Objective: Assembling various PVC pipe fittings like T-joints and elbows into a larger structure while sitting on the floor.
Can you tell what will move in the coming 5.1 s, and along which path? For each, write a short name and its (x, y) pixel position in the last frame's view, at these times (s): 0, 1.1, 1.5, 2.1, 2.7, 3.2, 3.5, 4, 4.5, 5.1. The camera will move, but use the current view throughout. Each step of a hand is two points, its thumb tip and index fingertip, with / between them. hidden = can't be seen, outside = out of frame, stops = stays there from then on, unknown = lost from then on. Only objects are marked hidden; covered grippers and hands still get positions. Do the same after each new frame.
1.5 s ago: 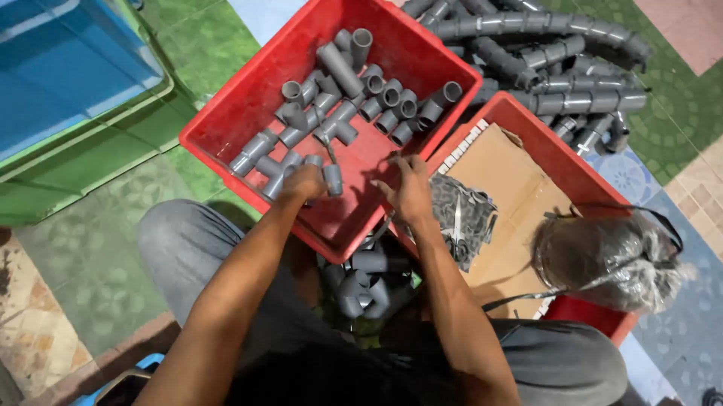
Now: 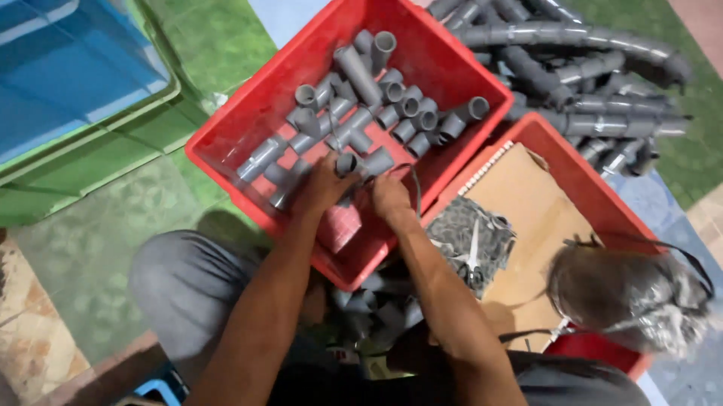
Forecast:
gray PVC T-joint: (359, 167) (467, 226) (455, 217) (462, 231) (449, 236) (446, 232) (447, 280) (419, 327) hidden hidden
gray plastic twine strand: (411, 178) (558, 229) (505, 262) (489, 258) (482, 258) (403, 216) (422, 207) (482, 221) (478, 253) (453, 322)
left hand: (363, 177)/(345, 168) (456, 238)/(453, 198) (441, 227)/(439, 192) (450, 241)/(448, 200) (406, 243)/(424, 204) (409, 226)/(403, 227) (416, 181)/(414, 184) (474, 158)/(477, 173) (456, 289)/(447, 300) (454, 345)/(434, 353)
right hand: (380, 186)/(385, 182) (553, 245)/(550, 235) (531, 280)/(529, 274) (493, 261)/(494, 255) (445, 268)/(465, 237) (429, 260)/(450, 237) (437, 317)/(444, 296) (431, 280)/(424, 239) (488, 247)/(463, 272) (436, 397)/(445, 346)

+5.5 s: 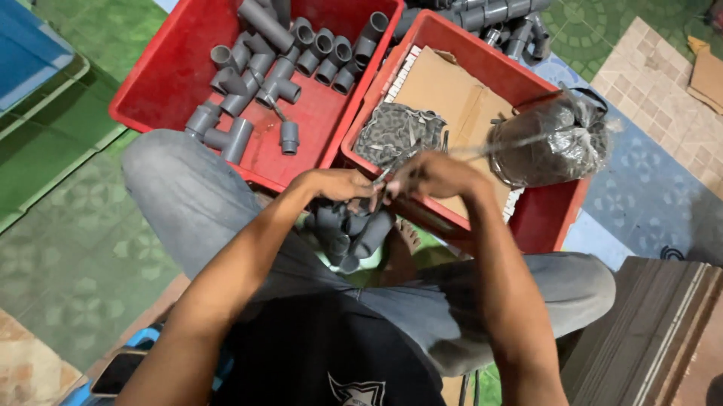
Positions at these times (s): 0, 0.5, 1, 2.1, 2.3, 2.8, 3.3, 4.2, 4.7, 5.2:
bundle of gray PVC T-joints: (350, 232) (363, 238) (359, 214) (392, 184) (390, 182) (370, 198) (368, 198) (369, 206) (366, 199) (362, 202)
gray plastic twine strand: (386, 180) (423, 126) (400, 95) (451, 15) (448, 42) (435, 50) (409, 94) (417, 99) (418, 110) (382, 162)
left hand: (377, 190)/(373, 211) (405, 170)/(396, 189) (387, 83)/(391, 120) (444, 21)/(423, 82) (448, 7)/(432, 75) (447, 45)/(421, 79) (401, 116)/(392, 128) (410, 101)/(397, 113) (396, 62)/(391, 79) (334, 49)/(325, 67)
right hand: (412, 193)/(392, 189) (456, 71)/(449, 81) (358, 165)/(369, 178) (488, 31)/(464, 58) (450, 64)/(455, 69) (398, 118)/(411, 132) (401, 89)/(412, 126) (413, 129)/(405, 124) (461, 99)/(429, 136) (471, 175)/(451, 214)

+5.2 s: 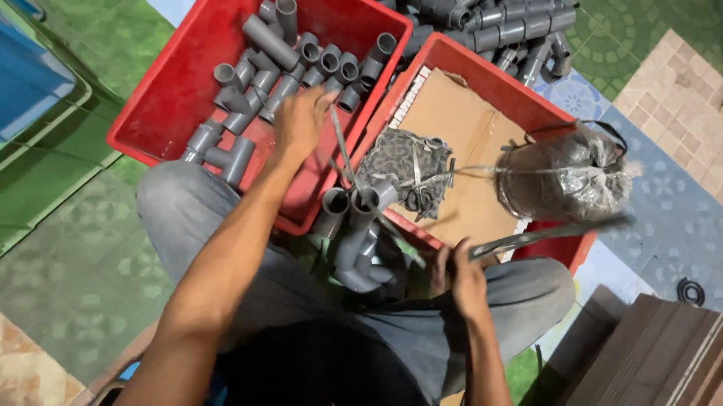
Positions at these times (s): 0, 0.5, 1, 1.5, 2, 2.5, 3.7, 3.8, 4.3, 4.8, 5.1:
bundle of gray PVC T-joints: (361, 237) (358, 245) (357, 246) (356, 247) (355, 266) (358, 271) (359, 256) (357, 255) (361, 251) (360, 246) (359, 243)
gray plastic twine strand: (378, 214) (365, 165) (388, 145) (392, 177) (373, 187) (384, 191) (416, 159) stops
left hand: (333, 94)/(324, 109) (378, 107)/(364, 114) (368, 169)/(349, 159) (362, 172)/(359, 186) (355, 167)/(351, 163) (337, 147)/(351, 177) (391, 185)/(389, 191) (389, 188)/(393, 188) (404, 186)/(404, 177) (386, 193)/(388, 181) (381, 184)/(382, 172)
right hand: (471, 236)/(449, 273) (395, 156)/(384, 187) (381, 137)/(375, 169) (432, 155)/(414, 180) (380, 201)/(374, 211) (408, 191)/(395, 201) (410, 185)/(407, 195) (407, 179)/(409, 195) (401, 174)/(412, 192) (409, 180)/(409, 182) (404, 175)/(402, 175)

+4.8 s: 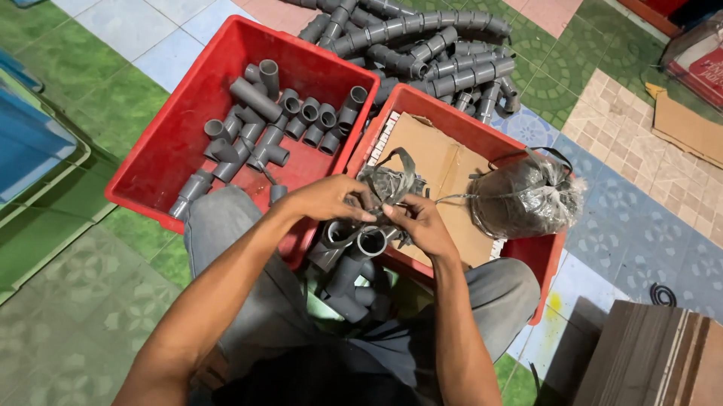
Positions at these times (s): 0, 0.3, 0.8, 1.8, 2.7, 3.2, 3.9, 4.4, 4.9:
gray plastic twine strand: (395, 189) (395, 189) (383, 194) (336, 218) (386, 209) (367, 188) (355, 156) (352, 140) (367, 133)
black-handled scissors: hidden hidden hidden (398, 217) (398, 217) (398, 217) (401, 211) (409, 230) (439, 233)
left hand: (369, 221)/(370, 211) (364, 214)/(364, 203) (341, 175)/(314, 173) (283, 133)/(284, 145) (288, 158)/(212, 131) (359, 221)/(344, 201) (360, 154)/(360, 177) (362, 150)/(359, 162) (374, 134)/(364, 167)
right hand: (387, 209)/(388, 210) (383, 205)/(381, 205) (397, 201)/(393, 206) (395, 256)/(391, 274) (414, 190)/(407, 203) (375, 174)/(368, 186) (397, 233)/(406, 233) (412, 241)/(422, 231) (448, 259)/(457, 237)

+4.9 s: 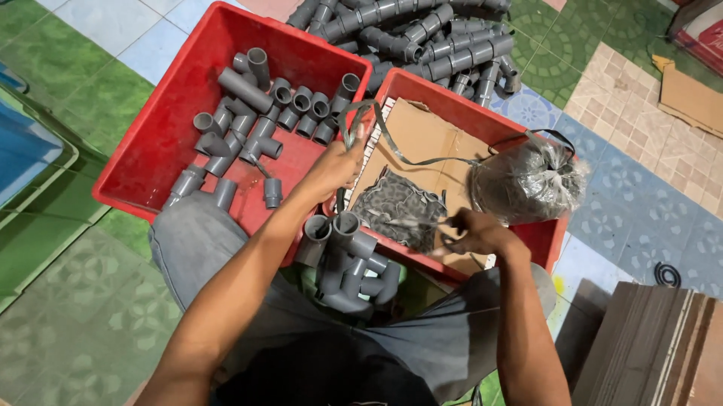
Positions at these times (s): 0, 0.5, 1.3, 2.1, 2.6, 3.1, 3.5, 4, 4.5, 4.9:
bundle of gray PVC T-joints: (349, 265) (343, 268) (346, 269) (348, 281) (348, 281) (351, 292) (352, 284) (365, 282) (408, 199) (479, 13)
gray plastic twine strand: (356, 126) (363, 130) (366, 135) (375, 105) (355, 141) (379, 140) stops
black-handled scissors: (435, 226) (359, 209) (361, 209) (358, 208) (414, 220) (402, 224) stops
left hand: (362, 127)/(354, 162) (370, 136)/(362, 170) (375, 142)/(366, 164) (397, 105)/(382, 133) (371, 187)/(345, 162) (330, 292)/(334, 276) (337, 278)/(350, 248) (379, 248)/(385, 207) (285, 177)/(302, 170) (410, 175)/(380, 119)
right hand: (445, 252)/(454, 228) (362, 248)/(378, 211) (370, 236)/(389, 221) (368, 225)/(381, 216) (418, 211)/(429, 204) (370, 303)/(369, 274) (352, 285)/(352, 256) (385, 259)/(395, 213) (512, 75)/(540, 40) outside

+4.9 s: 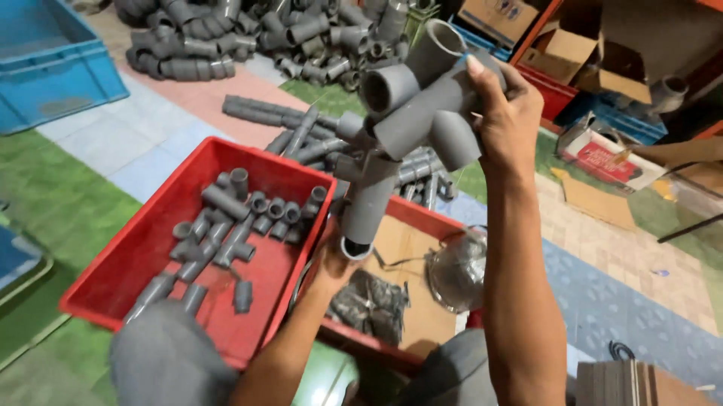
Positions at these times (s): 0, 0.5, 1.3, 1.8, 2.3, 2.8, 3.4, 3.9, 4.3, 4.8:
bundle of gray PVC T-joints: (401, 141) (391, 137) (370, 145) (366, 153) stops
gray plastic twine strand: (344, 233) (344, 233) (344, 233) (344, 233) (338, 243) (331, 256) (313, 285) (318, 273) (306, 270) (370, 248)
left hand: (370, 255)/(344, 212) (332, 124)/(313, 141) (335, 106)/(314, 115) (336, 153)/(315, 161) (340, 218)/(337, 210) (316, 264)/(311, 247) (308, 299)/(299, 289) (307, 287)/(308, 292) (296, 276)/(295, 284) (275, 272)/(270, 273)
right hand: (473, 64)/(471, 70) (466, 61)/(467, 80) (421, 127)/(433, 134) (414, 170)/(423, 166) (367, 215)/(377, 203) (336, 260)/(340, 251) (305, 280)/(311, 288) (343, 268)/(331, 265) (304, 284)/(307, 271) (356, 260)/(369, 253)

